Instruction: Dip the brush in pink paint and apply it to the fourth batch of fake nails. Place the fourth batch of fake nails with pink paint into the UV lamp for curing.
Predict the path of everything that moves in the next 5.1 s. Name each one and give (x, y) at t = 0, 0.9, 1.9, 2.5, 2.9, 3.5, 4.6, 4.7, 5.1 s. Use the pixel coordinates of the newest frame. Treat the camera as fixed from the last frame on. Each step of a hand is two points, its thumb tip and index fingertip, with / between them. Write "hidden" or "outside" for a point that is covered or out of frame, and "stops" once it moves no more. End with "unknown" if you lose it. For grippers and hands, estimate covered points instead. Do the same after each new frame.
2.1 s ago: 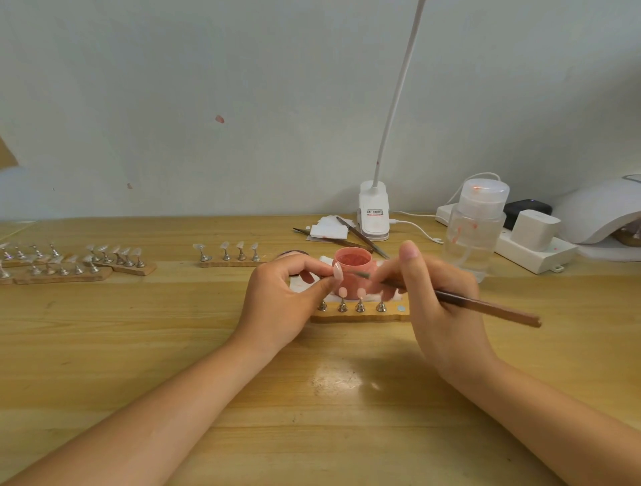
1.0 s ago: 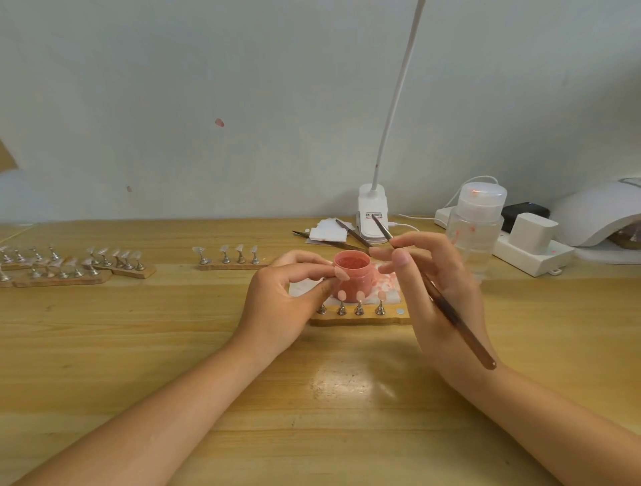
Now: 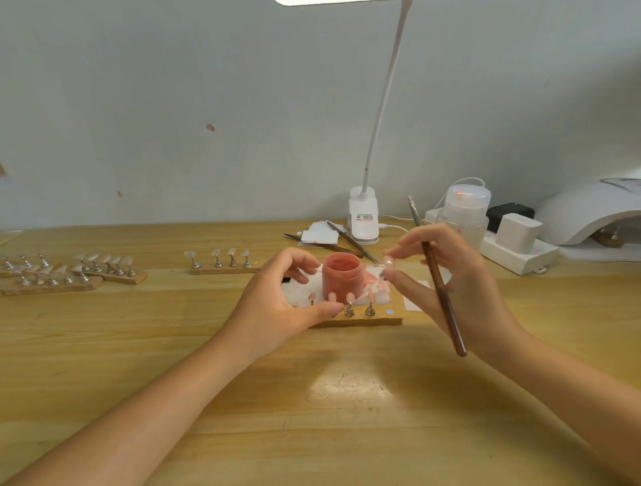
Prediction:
brown-handled nail brush: (437, 277) (435, 321) (401, 313) stops
wooden holder with pink fake nails: (351, 316) (352, 315) outside (624, 247) (626, 249) (621, 246) (622, 242) (623, 239) (634, 242)
wooden holder with pink fake nails: (607, 238) (607, 238) (607, 238) (636, 241) outside outside outside outside outside
fake nail on metal stand: (388, 265) (390, 307) outside (634, 232) (639, 233) (631, 231) hidden hidden hidden
left hand: (347, 307)/(324, 268) (331, 323)/(330, 305) outside (622, 256)/(620, 249) (624, 259)/(626, 248) (629, 247)/(615, 242) (620, 258)/(604, 235) (622, 255)/(606, 230) (639, 262)/(634, 232)
right hand: (380, 273)/(393, 241) (423, 295)/(389, 269) (640, 291)/outside (628, 242)/(627, 239) outside outside outside outside outside

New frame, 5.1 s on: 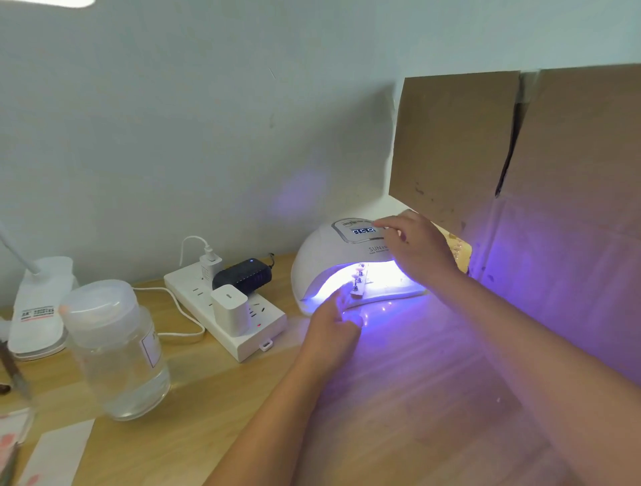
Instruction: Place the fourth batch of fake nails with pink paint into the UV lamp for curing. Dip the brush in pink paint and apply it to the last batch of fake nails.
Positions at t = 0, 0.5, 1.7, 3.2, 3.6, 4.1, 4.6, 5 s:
brown-handled nail brush: outside outside outside (8, 388) outside outside outside (4, 352)
wooden holder with pink fake nails: (359, 286) (357, 279) (360, 270) stops
left hand: (353, 314)/(354, 279) (374, 316)/(367, 282) (1, 421)/(68, 469) unknown
right hand: (390, 223)/(368, 219) (369, 221)/(350, 215) (195, 271)/(168, 339) outside outside outside outside outside

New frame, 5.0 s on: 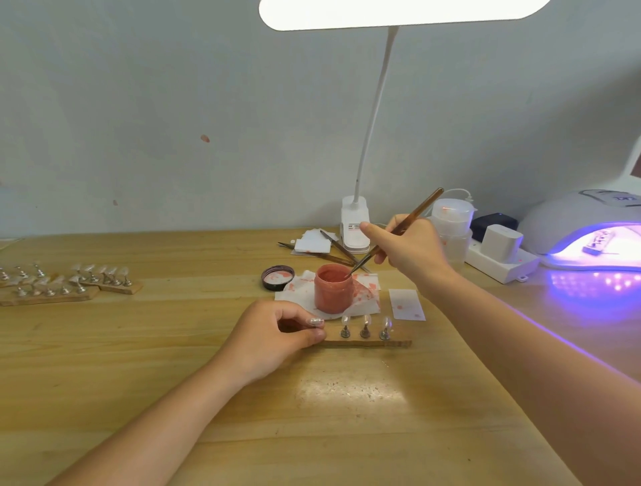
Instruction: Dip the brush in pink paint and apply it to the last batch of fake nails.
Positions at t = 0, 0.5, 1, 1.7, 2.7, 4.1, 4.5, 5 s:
brown-handled nail brush: (396, 231) (413, 225) (428, 339) (410, 348) (412, 343) (422, 344) (428, 342) (417, 348)
wooden holder with clear fake nails: (363, 339) (353, 326) (346, 334) (335, 343) stops
left hand: (326, 334)/(327, 327) (326, 333)/(321, 331) (328, 325)/(321, 325) (330, 326)/(328, 325) (333, 323)/(332, 325) (333, 326)/(332, 319) stops
right hand: (361, 218)/(377, 242) (375, 204)/(389, 234) (371, 284)/(356, 317) (361, 307)/(343, 341) (365, 298)/(348, 337) (363, 297)/(358, 324) (380, 287)/(359, 318) (375, 301)/(349, 334)

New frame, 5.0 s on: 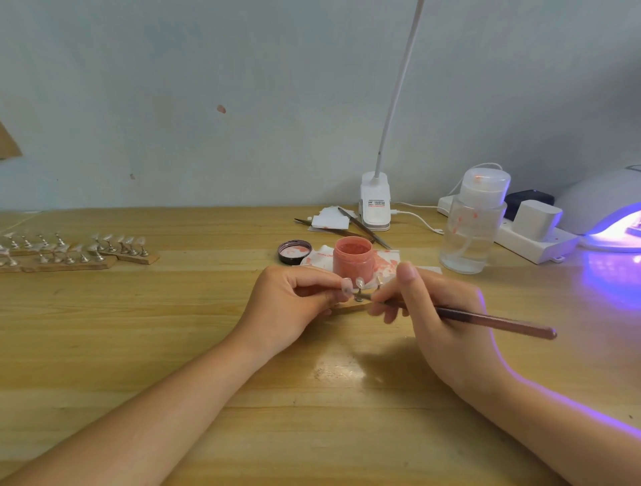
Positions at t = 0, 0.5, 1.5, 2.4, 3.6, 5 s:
left hand: (354, 294)/(357, 287) (349, 296)/(354, 289) (355, 293)/(347, 291) (352, 288)/(340, 291) (349, 292)/(344, 289) (352, 286)/(356, 279)
right hand: (404, 266)/(372, 303) (396, 260)/(374, 297) (389, 276)/(366, 305) (387, 275)/(365, 303) (393, 269)/(367, 302) (399, 262)/(371, 288)

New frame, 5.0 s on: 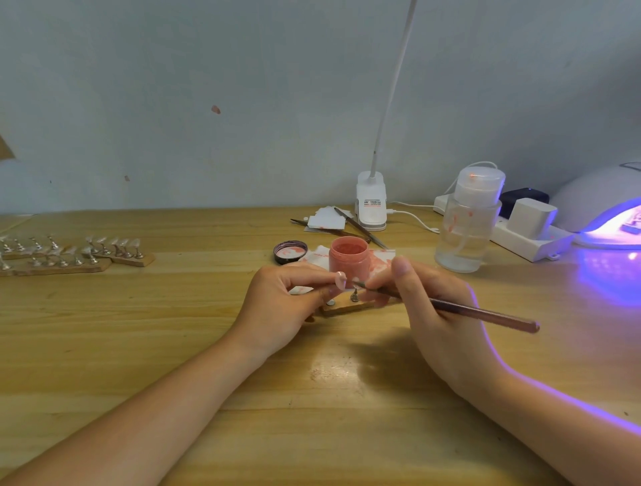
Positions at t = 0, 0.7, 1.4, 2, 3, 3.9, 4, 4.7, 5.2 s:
brown-handled nail brush: (443, 305) (433, 312) (443, 316) (436, 310) (445, 308) (438, 312) (431, 310) stops
left hand: (347, 286)/(351, 278) (340, 291)/(350, 282) (338, 292)/(346, 285) (342, 293)/(348, 280) (346, 291)/(348, 285) (345, 290)/(340, 289) (346, 291)/(339, 290) (343, 290)/(335, 292) (343, 291)/(335, 294)
right hand: (394, 261)/(366, 287) (384, 265)/(365, 295) (396, 266)/(368, 303) (388, 262)/(365, 295) (396, 260)/(367, 295) (387, 265)/(362, 302) (380, 264)/(359, 302) (383, 266)/(363, 307) (381, 261)/(360, 305)

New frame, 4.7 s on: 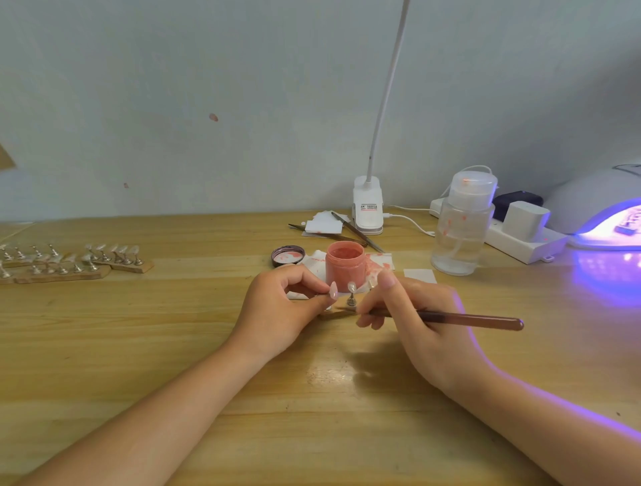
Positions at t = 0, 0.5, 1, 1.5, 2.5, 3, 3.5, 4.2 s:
brown-handled nail brush: (429, 316) (426, 312) (424, 316) (436, 295) (387, 303) (388, 305) (396, 305) (435, 201)
wooden holder with clear fake nails: (351, 310) (351, 310) (351, 310) (351, 310) (359, 304) (361, 305) stops
fake nail on metal stand: (352, 295) (352, 295) (352, 295) (352, 295) (351, 296) (352, 294) (352, 287) (329, 270)
left hand: (338, 295)/(331, 296) (339, 296)/(331, 299) (340, 294)/(334, 297) (336, 288)/(337, 284) (344, 308)/(333, 300) (343, 313)/(331, 295) (360, 295)/(356, 284) (329, 278)/(336, 274)
right hand: (377, 271)/(357, 312) (375, 266)/(355, 309) (365, 273)/(354, 314) (398, 248)/(391, 243) (346, 296)/(356, 281) (348, 298)/(354, 280) (347, 294)/(357, 271) (390, 175)/(365, 210)

